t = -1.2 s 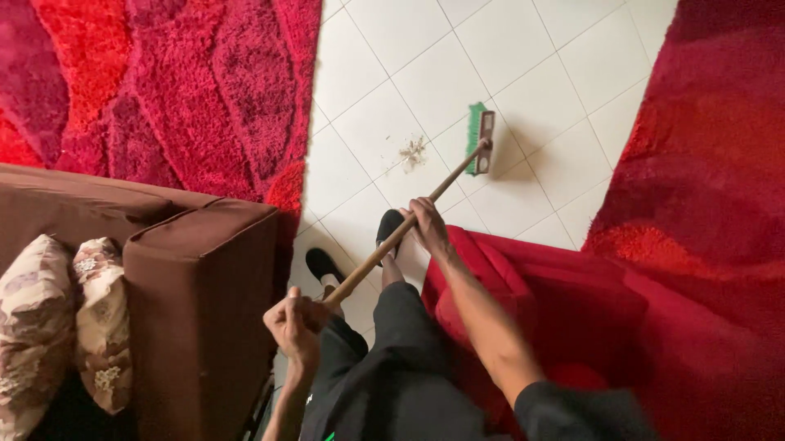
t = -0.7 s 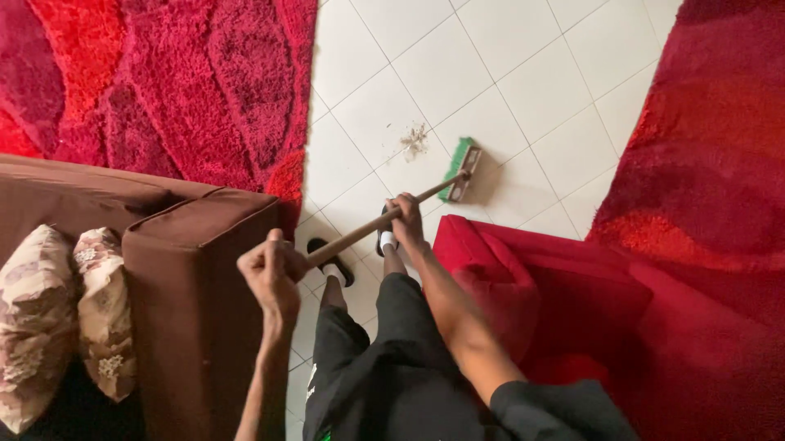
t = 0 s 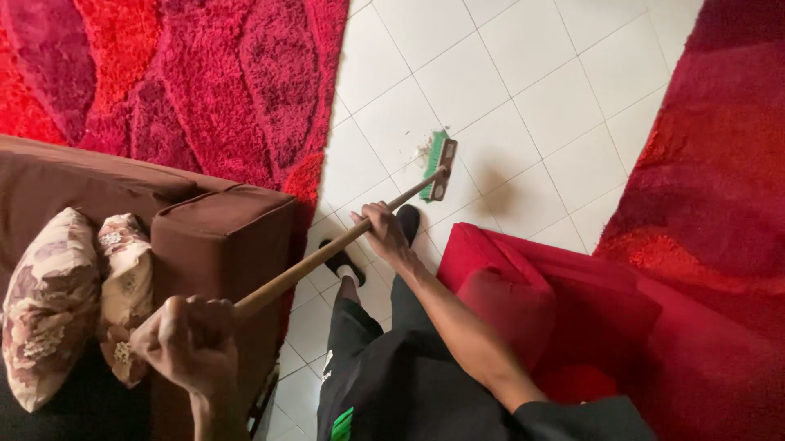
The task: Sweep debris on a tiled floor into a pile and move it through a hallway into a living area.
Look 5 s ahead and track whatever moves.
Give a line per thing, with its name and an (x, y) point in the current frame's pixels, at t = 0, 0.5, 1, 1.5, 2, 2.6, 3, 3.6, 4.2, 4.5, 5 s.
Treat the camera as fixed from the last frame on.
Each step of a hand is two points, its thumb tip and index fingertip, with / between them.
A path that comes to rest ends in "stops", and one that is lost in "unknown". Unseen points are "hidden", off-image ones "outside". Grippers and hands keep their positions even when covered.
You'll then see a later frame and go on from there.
wooden-handled broom with green bristles: (378, 217) (288, 220) (321, 212) (345, 200) (392, 175) (483, 78) (483, 89) (515, 100) (506, 97) (559, 118) (579, 144)
left hand: (175, 302)/(196, 340) (142, 286)/(172, 319) (180, 283)/(208, 309) (251, 247)/(274, 274) (331, 256)/(327, 282) (438, 146)/(430, 115) (388, 171)/(392, 155) (378, 181)/(384, 172) (382, 190)/(389, 183) (357, 189)/(365, 184) (412, 144)/(416, 149)
right hand: (351, 214)/(370, 223) (293, 217)/(302, 211) (327, 202)/(341, 207) (345, 192)/(358, 196) (380, 158)/(398, 174) (479, 51)/(482, 77) (478, 69)/(479, 88) (506, 76)/(507, 102) (499, 76)/(503, 97) (557, 90)/(550, 118) (566, 123)/(562, 151)

